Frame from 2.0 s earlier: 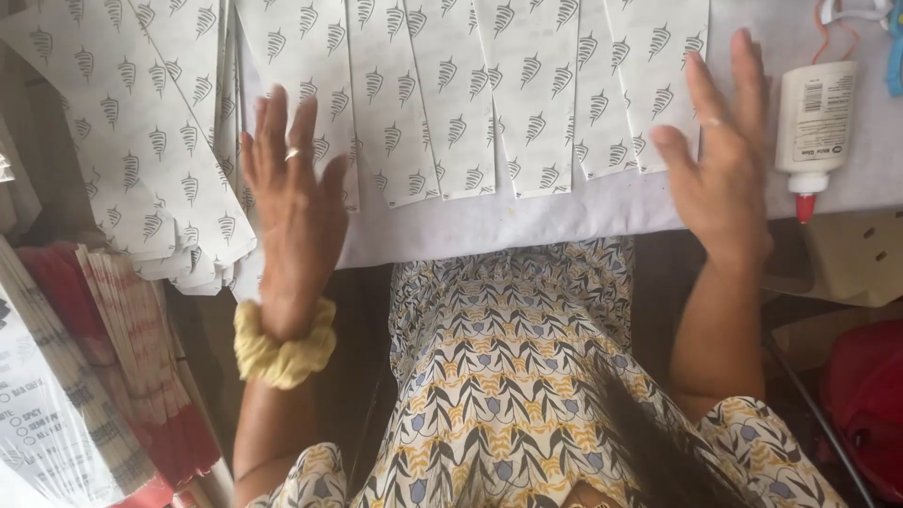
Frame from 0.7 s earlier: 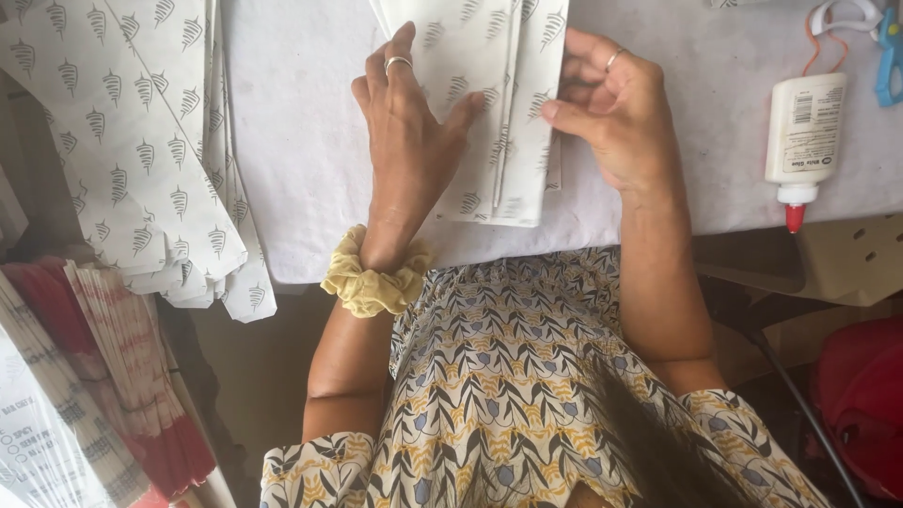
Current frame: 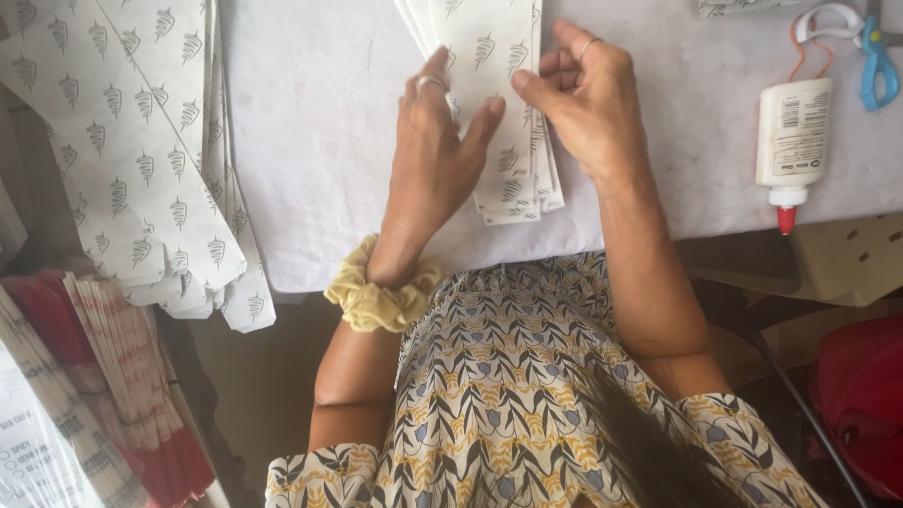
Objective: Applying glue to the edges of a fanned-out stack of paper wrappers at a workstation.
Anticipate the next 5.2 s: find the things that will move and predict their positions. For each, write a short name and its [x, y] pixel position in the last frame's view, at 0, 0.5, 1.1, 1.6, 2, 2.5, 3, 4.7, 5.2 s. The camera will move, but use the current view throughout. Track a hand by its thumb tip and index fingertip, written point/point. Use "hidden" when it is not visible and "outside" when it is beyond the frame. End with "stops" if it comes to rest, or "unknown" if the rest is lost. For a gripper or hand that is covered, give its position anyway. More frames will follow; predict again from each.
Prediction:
stack of printed paper wrappers: [494, 99] [456, 113] [591, 72] [571, 82] [580, 86] [565, 80] [563, 87] hidden hidden
left hand: [497, 103]/[441, 64] [439, 99]/outside [507, 91]/outside [502, 88]/[466, 7] [507, 86]/[471, 15] [509, 86]/[473, 21] [510, 86]/[480, 28] [233, 31]/[267, 56] [170, 139]/[127, 85]
right hand: [517, 78]/[565, 18] [628, 101]/[562, 104] [684, 87]/[753, 39] [705, 106]/[760, 39] [764, 73]/[762, 82] [697, 104]/[770, 29] [719, 93]/[706, 87] unknown

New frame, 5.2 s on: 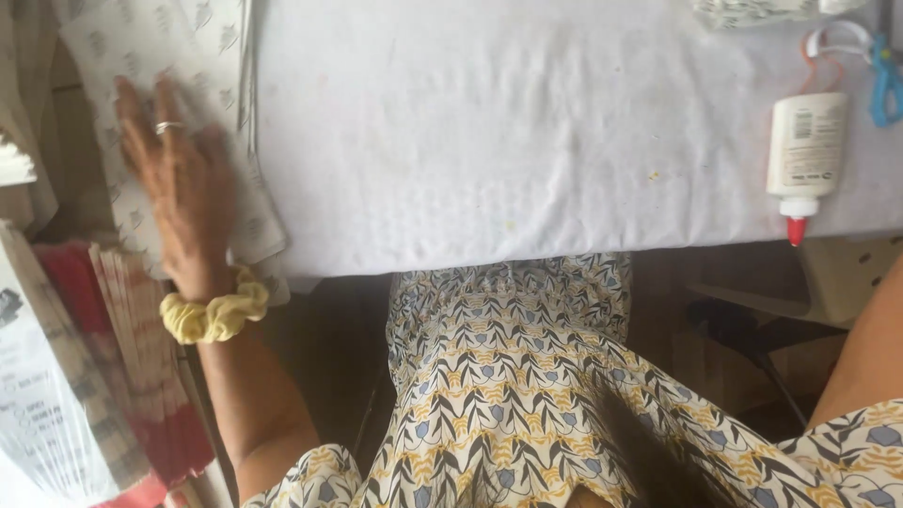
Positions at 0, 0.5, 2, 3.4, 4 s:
printed white paper wrapper: hidden hidden [616, 127] [671, 127] [671, 127]
printed white paper wrapper: hidden hidden [486, 116] [584, 134] [586, 133]
left hand: [203, 122]/[168, 68] [475, 110]/[424, 56] [602, 220]/[606, 213] [584, 229]/[587, 202] [584, 215]/[579, 209]

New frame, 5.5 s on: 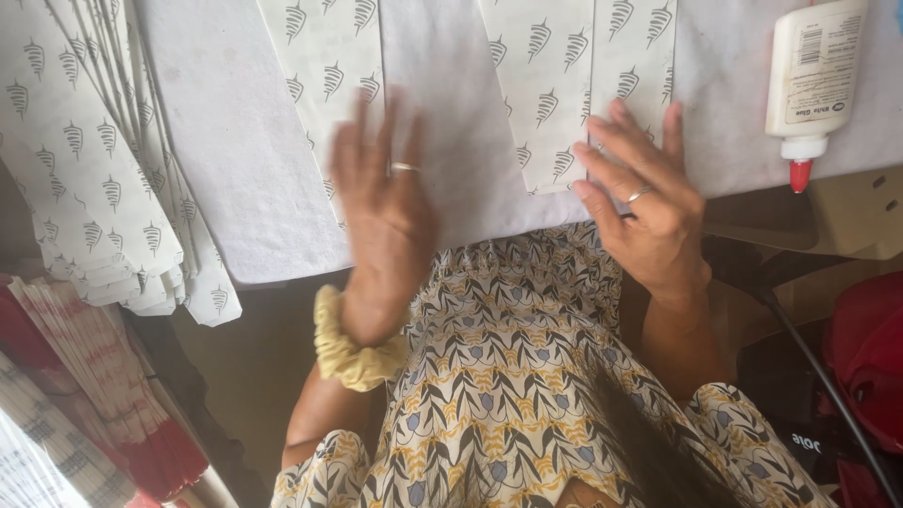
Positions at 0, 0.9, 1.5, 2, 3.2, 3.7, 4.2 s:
printed white paper wrapper: [336, 92] [461, 100] [461, 102] [460, 113] stops
printed white paper wrapper: hidden hidden hidden hidden [289, 123] [274, 154] [274, 154]
left hand: [392, 174]/[421, 112] [476, 208]/[471, 182] [469, 199]/[470, 192] [343, 182]/[331, 149] [398, 154]/[350, 113] [420, 218]/[401, 182] [421, 222]/[401, 189]
right hand: [571, 181]/[579, 152] [497, 208]/[502, 188] [492, 185]/[500, 195] [504, 184]/[488, 178] [498, 188]/[462, 187] [427, 224]/[416, 199] [440, 220]/[437, 199]

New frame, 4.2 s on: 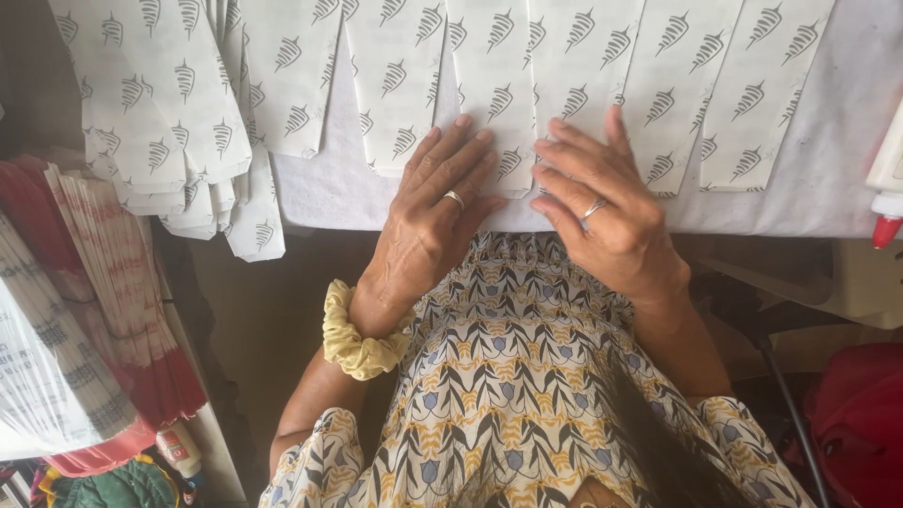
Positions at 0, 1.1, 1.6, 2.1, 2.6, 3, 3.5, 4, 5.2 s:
printed white paper wrapper: [397, 80] [397, 80] [397, 80] [397, 80] [395, 81] [408, 95] stops
printed white paper wrapper: [291, 73] [291, 73] [291, 73] [291, 73] [291, 73] [291, 73] [291, 73] [291, 73] [333, 94]
left hand: [504, 196]/[498, 155] [498, 183]/[492, 183] [496, 181]/[490, 185] [479, 177]/[487, 164] [386, 163]/[413, 117] [431, 183]/[423, 149] [421, 196]/[416, 166] [420, 179]/[415, 175] [341, 177]/[364, 139]
right hand: [524, 197]/[532, 175] [512, 180]/[522, 191] [514, 172]/[522, 188] [508, 172]/[511, 171] [519, 172]/[497, 162] [528, 170]/[495, 162] [430, 199]/[438, 180] [435, 173]/[445, 188] [442, 177]/[425, 167]

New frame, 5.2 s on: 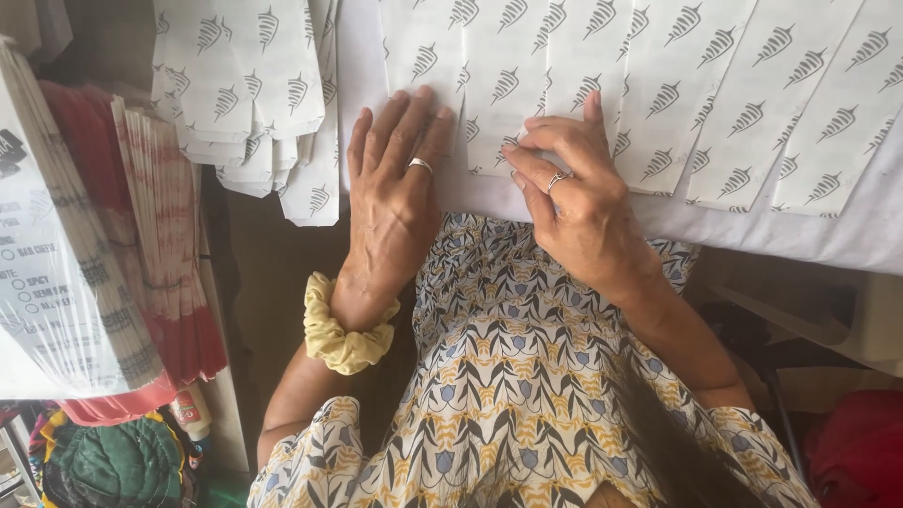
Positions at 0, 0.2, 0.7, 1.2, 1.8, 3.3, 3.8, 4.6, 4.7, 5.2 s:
printed white paper wrapper: hidden hidden hidden hidden hidden [263, 15] [342, 38] [320, 77] stops
left hand: [412, 151]/[446, 115] [426, 156]/[435, 121] [413, 168]/[413, 144] [413, 156]/[412, 149] [363, 78]/[310, 20] [317, 58]/[296, 32] [381, 92]/[363, 76] [341, 150]/[334, 130] [342, 152]/[335, 132] [333, 131]/[332, 133]
right hand: [516, 164]/[505, 151] [516, 164]/[505, 148] [429, 178]/[438, 161] [434, 153]/[445, 170] [440, 160]/[440, 151] [633, 152]/[634, 146] [619, 154]/[617, 146] [361, 161]/[363, 150] [358, 158]/[367, 158] [360, 139]/[370, 151]

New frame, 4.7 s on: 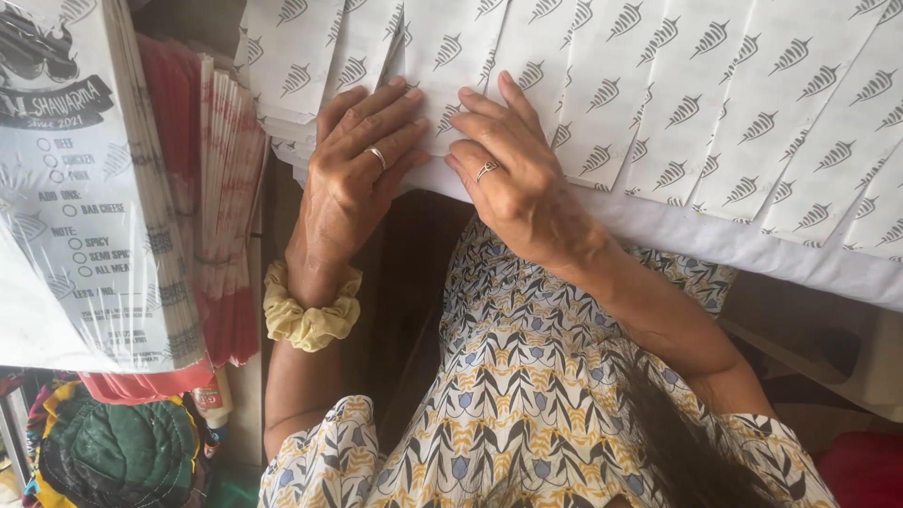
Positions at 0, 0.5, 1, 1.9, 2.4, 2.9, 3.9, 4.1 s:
printed white paper wrapper: [444, 68] [444, 70] [445, 71] [513, 63] [659, 27] stops
left hand: [428, 146]/[427, 126] [424, 124]/[424, 126] [430, 120]/[423, 122] [448, 130]/[464, 118] [620, 140]/[645, 134] [853, 220]/[863, 225] [821, 261]/[854, 228] [834, 269]/[860, 227]
right hand: [440, 154]/[455, 156] [446, 135]/[458, 148] [452, 127]/[458, 145] [484, 144]/[476, 137] outside outside [897, 283]/outside outside

